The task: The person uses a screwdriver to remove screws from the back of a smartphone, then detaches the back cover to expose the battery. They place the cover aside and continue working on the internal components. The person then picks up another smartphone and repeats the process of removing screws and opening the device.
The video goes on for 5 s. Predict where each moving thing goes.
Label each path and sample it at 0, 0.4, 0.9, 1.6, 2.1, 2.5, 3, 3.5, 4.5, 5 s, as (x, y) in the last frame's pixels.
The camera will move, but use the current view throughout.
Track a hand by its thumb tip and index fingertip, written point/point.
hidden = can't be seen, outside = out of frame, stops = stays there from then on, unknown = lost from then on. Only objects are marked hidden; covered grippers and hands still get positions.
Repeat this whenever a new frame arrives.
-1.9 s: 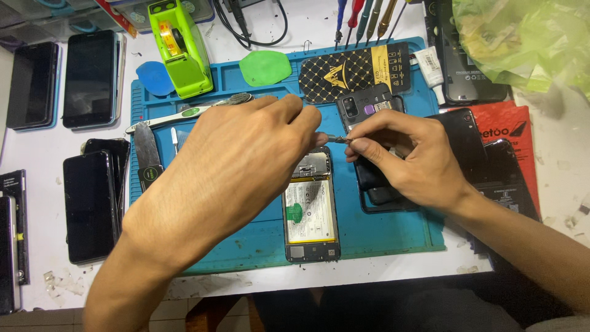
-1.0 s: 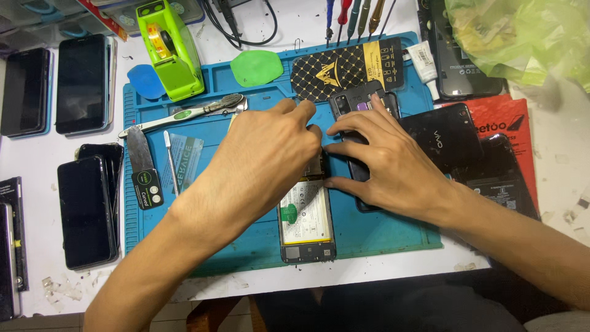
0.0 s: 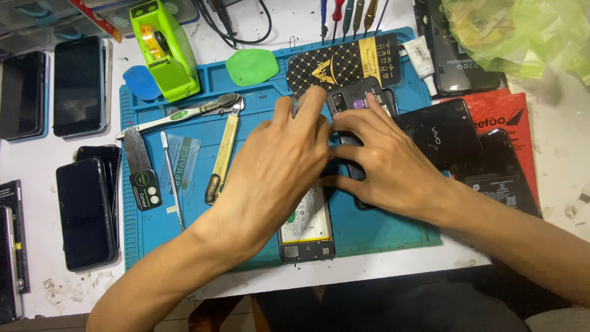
left hand: (295, 141)/(308, 138) (299, 151)/(329, 124) (302, 140)/(310, 131) (315, 143)/(316, 126) (284, 162)/(328, 133) (312, 141)/(305, 141) (317, 134)/(292, 141) (311, 127)/(280, 135) (317, 136)/(296, 131) (280, 155)/(293, 161)
right hand: (326, 183)/(325, 154) (324, 183)/(325, 155) (326, 182)/(324, 155) (325, 182)/(325, 155) (339, 162)/(335, 145) (331, 159)/(331, 149) (324, 162)/(330, 155) (330, 151)/(331, 150) (332, 149)/(335, 151) (329, 164)/(323, 147)

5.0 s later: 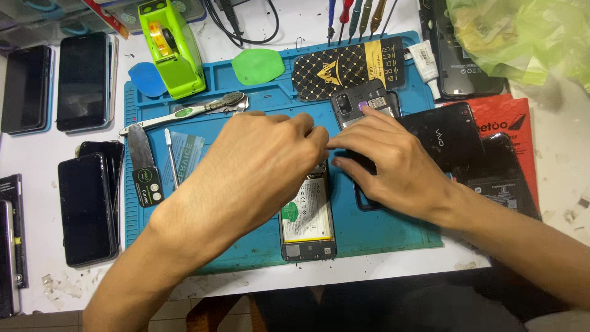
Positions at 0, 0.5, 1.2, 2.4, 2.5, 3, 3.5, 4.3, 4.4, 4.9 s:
opened smartphone with white battery: (307, 203) (307, 203) (307, 203) (307, 203) (307, 203) (301, 204) (299, 167) (301, 162) stops
gray precision screwdriver: hidden hidden hidden hidden hidden hidden (272, 134) (292, 160) (293, 159) (299, 171)
left hand: (286, 153)/(298, 158) (291, 156)/(301, 165) (309, 148)/(309, 142) (312, 151)/(310, 151) (322, 161)/(329, 158) (255, 138)/(275, 126) (270, 136)/(250, 133) (282, 154)/(282, 154) (285, 155)/(283, 154) (298, 174)/(286, 169)
right hand: (333, 162)/(328, 146) (335, 164)/(332, 147) (328, 196)/(325, 154) (331, 193)/(330, 154) (336, 187)/(331, 156) (325, 266)/(302, 145) (317, 236)/(299, 153) (325, 168)/(322, 153) (324, 168)/(322, 152) (322, 172)/(325, 169)

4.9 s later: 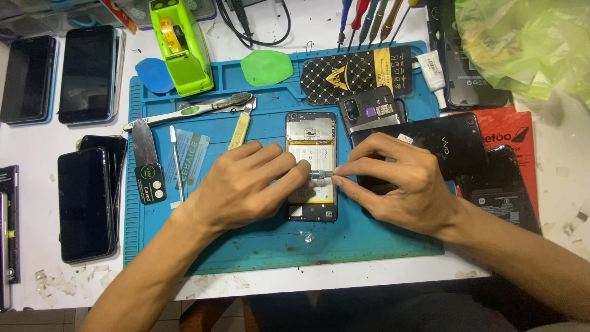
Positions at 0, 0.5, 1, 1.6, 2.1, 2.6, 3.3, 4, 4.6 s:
gray precision screwdriver: (312, 174) (295, 166) (298, 168) (300, 172) (301, 175) (285, 177) (302, 180) hidden hidden
left hand: (311, 177)/(298, 173) (293, 165)/(274, 169) (292, 162)/(287, 162) (288, 164)/(292, 169) (301, 178)/(289, 171) (292, 169)/(294, 176) (306, 188)/(274, 182) (282, 218)/(251, 225) (280, 213)/(253, 222)
right hand: (334, 177)/(337, 174) (337, 171)/(341, 165) (337, 171)/(339, 169) (334, 177)/(337, 173) (332, 180)/(337, 178) (332, 184)/(335, 179) (334, 176)/(334, 172) (328, 218)/(326, 205) (328, 219)/(327, 211)

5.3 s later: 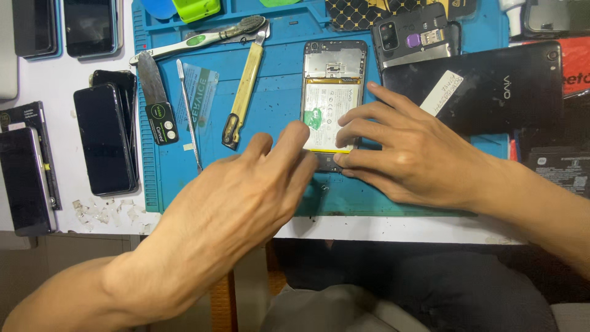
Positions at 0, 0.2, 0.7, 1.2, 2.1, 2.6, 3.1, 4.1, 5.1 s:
gray precision screwdriver: hidden hidden hidden hidden hidden (295, 149) (317, 118) (321, 121) (264, 88)
left hand: (264, 169)/(278, 171) (267, 167)/(274, 169) (284, 183)/(299, 174) (313, 176)/(272, 180) (275, 175)/(277, 172) (276, 142)/(275, 140) (295, 104)/(297, 108) (307, 116)/(304, 113) (262, 87)/(252, 85)
right hand: (343, 172)/(346, 162) (342, 174)/(344, 164) (342, 174)/(342, 164) (341, 174)/(343, 164) (343, 174)/(343, 164) (345, 173)/(335, 138) (351, 139)/(345, 120) (354, 121)/(353, 117) (335, 184)/(316, 165)

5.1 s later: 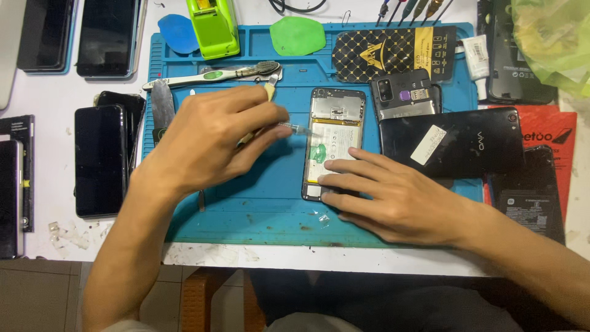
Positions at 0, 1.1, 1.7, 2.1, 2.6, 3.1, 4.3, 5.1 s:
opened smartphone with white battery: (333, 145) (342, 146) (346, 149) (348, 150) (331, 162) (342, 159) (265, 94) (339, 162)
black Vivo back cover with white sticker: (450, 143) (450, 143) (450, 143) (450, 143) (450, 143) (439, 145) (431, 141) (416, 99)
gray precision screwdriver: (286, 127) (290, 189) (252, 165) (229, 152) (203, 136) (231, 165) stops
left hand: (286, 127)/(276, 124) (271, 197)/(289, 201) (334, 209)/(291, 213) (288, 208)/(308, 201) (208, 145)/(186, 146) (371, 148)/(332, 97) (255, 34)/(292, 65) (332, 101)/(335, 106)
right hand: (341, 217)/(324, 199) (352, 211)/(338, 200) (355, 215)/(340, 204) (354, 213)/(339, 202) (369, 201)/(355, 208) (411, 185)/(405, 105) (423, 94)/(409, 97) (461, 67)/(439, 61)

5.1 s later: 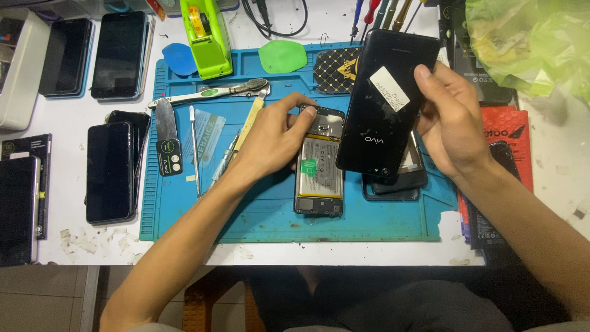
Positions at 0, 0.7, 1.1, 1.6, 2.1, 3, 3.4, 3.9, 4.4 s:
opened smartphone with white battery: (321, 161) (320, 170) (320, 170) (319, 168) (316, 175) (313, 154) (317, 171) (333, 206) (335, 133)
black Vivo back cover with white sticker: (387, 103) (346, 96) (303, 154) (317, 168) (316, 175) (310, 156) (315, 174) (330, 208) hidden
left hand: (311, 108)/(316, 113) (298, 84)/(304, 75) (297, 79)/(307, 90) (339, 119)/(325, 98) (346, 113)/(321, 117) (270, 67)/(280, 111) (290, 86)/(283, 139) (268, 119)/(307, 159) (301, 91)/(310, 86)
right hand: (416, 73)/(399, 69) (395, 94)/(388, 78) (359, 200)/(325, 178) (348, 214)/(351, 178) (341, 204)/(349, 175) (343, 202)/(334, 171) (348, 191)/(335, 186) (356, 231)/(313, 167) (347, 158)/(352, 140)

